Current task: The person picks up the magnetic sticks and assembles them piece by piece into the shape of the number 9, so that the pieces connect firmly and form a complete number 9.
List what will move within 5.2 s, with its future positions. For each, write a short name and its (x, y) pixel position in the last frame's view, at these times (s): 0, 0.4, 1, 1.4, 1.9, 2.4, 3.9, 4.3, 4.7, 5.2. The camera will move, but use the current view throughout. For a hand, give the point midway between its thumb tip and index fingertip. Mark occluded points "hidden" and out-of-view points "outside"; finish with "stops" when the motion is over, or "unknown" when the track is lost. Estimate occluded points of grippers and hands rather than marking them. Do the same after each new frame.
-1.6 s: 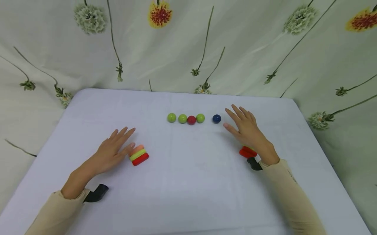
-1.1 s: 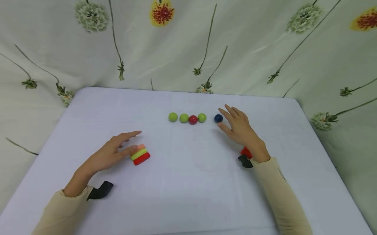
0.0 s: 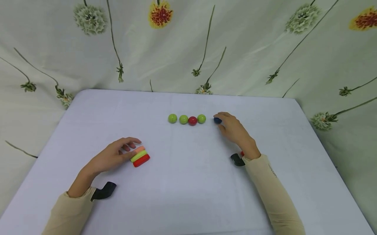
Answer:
dark blue ball: (217, 120) (218, 122) (214, 125) (213, 133) (212, 138) (209, 141) stops
peach magnetic stick: (138, 150) (138, 150) (138, 150) (138, 150) (138, 149) (138, 149) (181, 135) (194, 138) (196, 141) (197, 142)
left hand: (131, 149) (131, 149) (132, 149) (131, 149) (130, 150) (130, 149) (174, 135) (188, 138) (190, 141) (190, 142)
right hand: (209, 121) (209, 123) (204, 126) (203, 135) (202, 140) (200, 143) stops

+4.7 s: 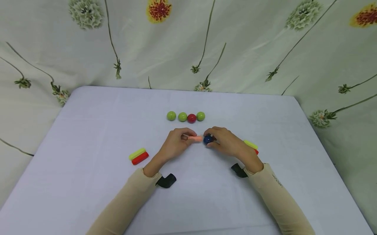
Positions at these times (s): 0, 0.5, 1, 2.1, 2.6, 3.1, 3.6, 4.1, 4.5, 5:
green ball: (171, 116) (171, 116) (171, 116) (171, 116) (171, 116) (171, 116) (171, 118) (173, 122) (178, 132) (182, 136)
left hand: (189, 138) (189, 140) (188, 139) (168, 112) (165, 112) (166, 115) (165, 117) (167, 122) (172, 132) (176, 136)

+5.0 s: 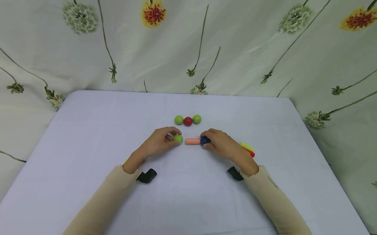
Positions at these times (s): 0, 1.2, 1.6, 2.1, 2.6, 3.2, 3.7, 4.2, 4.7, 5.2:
yellow magnetic stick: (135, 157) (135, 157) (135, 157) (135, 157) (135, 157) (135, 155) (134, 154) (137, 148) (154, 146) (170, 146)
left hand: (172, 139) (174, 139) (164, 139) (145, 143) (132, 153) (128, 154) (128, 153) (132, 148) (147, 147) (163, 147)

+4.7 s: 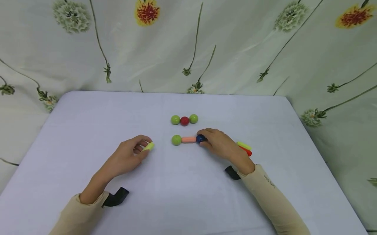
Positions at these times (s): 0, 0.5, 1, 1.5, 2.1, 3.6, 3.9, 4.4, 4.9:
yellow magnetic stick: (148, 147) (165, 146) (172, 152) (174, 151) stops
left hand: (142, 147) (159, 147) (166, 143) (169, 142) stops
right hand: (191, 140) (191, 140) (191, 140) (191, 139) (191, 139) (191, 140) (192, 139) (193, 124) (188, 119)

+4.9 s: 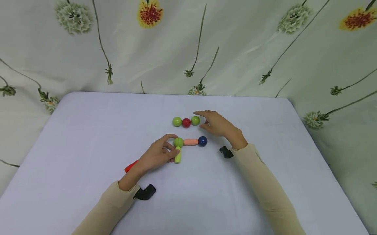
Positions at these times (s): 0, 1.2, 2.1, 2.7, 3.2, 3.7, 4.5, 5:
green ball: (196, 121) (200, 123) (202, 137) (195, 154) (187, 164) (181, 170) (177, 168) (177, 167)
right hand: (190, 121) (191, 123) (191, 140) (184, 157) (177, 167) (172, 172) (172, 169) (175, 166)

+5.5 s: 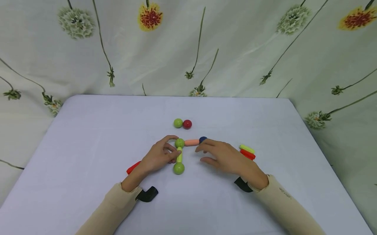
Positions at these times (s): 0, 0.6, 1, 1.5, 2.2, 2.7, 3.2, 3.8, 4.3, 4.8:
red magnetic stick: (244, 158) (244, 158) (242, 156) (241, 159) (236, 161) (229, 161) (212, 161) (198, 164) (193, 167) (192, 166)
right hand: (192, 157) (224, 154) (232, 157) (231, 159) (224, 162) (216, 163) (200, 163) (185, 166) (180, 169) unknown

